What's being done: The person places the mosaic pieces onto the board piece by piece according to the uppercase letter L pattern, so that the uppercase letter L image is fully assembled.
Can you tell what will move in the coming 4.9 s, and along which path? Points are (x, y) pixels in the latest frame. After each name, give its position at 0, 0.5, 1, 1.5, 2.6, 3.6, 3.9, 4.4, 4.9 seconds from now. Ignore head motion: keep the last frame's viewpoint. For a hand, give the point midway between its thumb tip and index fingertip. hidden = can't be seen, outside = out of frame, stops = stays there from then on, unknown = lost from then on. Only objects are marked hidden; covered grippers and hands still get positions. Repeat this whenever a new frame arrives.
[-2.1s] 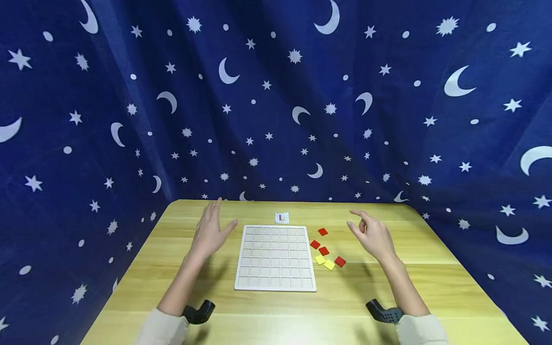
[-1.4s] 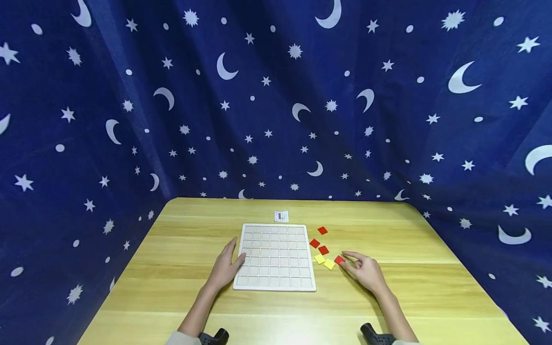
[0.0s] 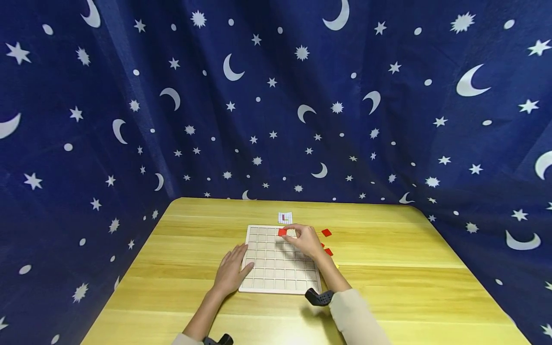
red square mosaic tile: (282, 232) (271, 238) stops
red square mosaic tile: (326, 233) (326, 233) (326, 233) (326, 233) (307, 224) (270, 245) stops
right hand: (288, 236) (277, 240) (277, 240) (319, 228) (315, 228) (277, 247) (277, 247) (311, 243) (326, 248)

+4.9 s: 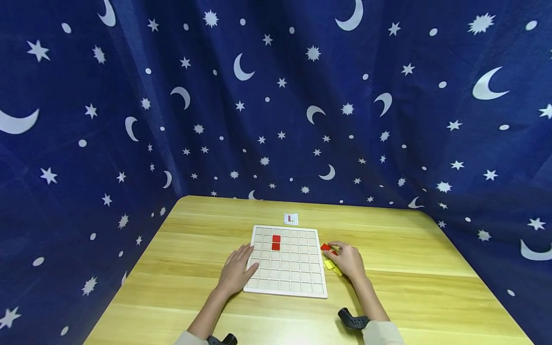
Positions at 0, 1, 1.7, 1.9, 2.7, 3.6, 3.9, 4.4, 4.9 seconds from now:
red square mosaic tile: (325, 247) (294, 251) (275, 255) stops
red square mosaic tile: (334, 253) (334, 253) (334, 253) (334, 253) (334, 253) (334, 255) (337, 253) (312, 251) (279, 259)
right hand: (333, 250) (302, 254) (281, 258) (282, 257) (309, 249) (343, 258) (345, 257) (319, 256) (286, 263)

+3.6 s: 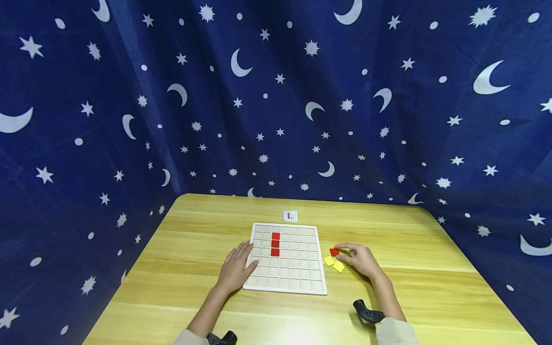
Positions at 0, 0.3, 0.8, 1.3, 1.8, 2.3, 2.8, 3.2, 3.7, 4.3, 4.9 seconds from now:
red square mosaic tile: (334, 252) (336, 250) (311, 248) (278, 257) (274, 260) stops
yellow square mosaic tile: (329, 261) (329, 261) (329, 261) (329, 261) (329, 261) (329, 261) (329, 261) (327, 260) (314, 255) (287, 259) (285, 261)
right hand: (343, 255) (344, 253) (318, 253) (285, 261) (280, 264) (298, 259) (334, 261) (336, 264) (324, 260) (295, 265) (292, 265)

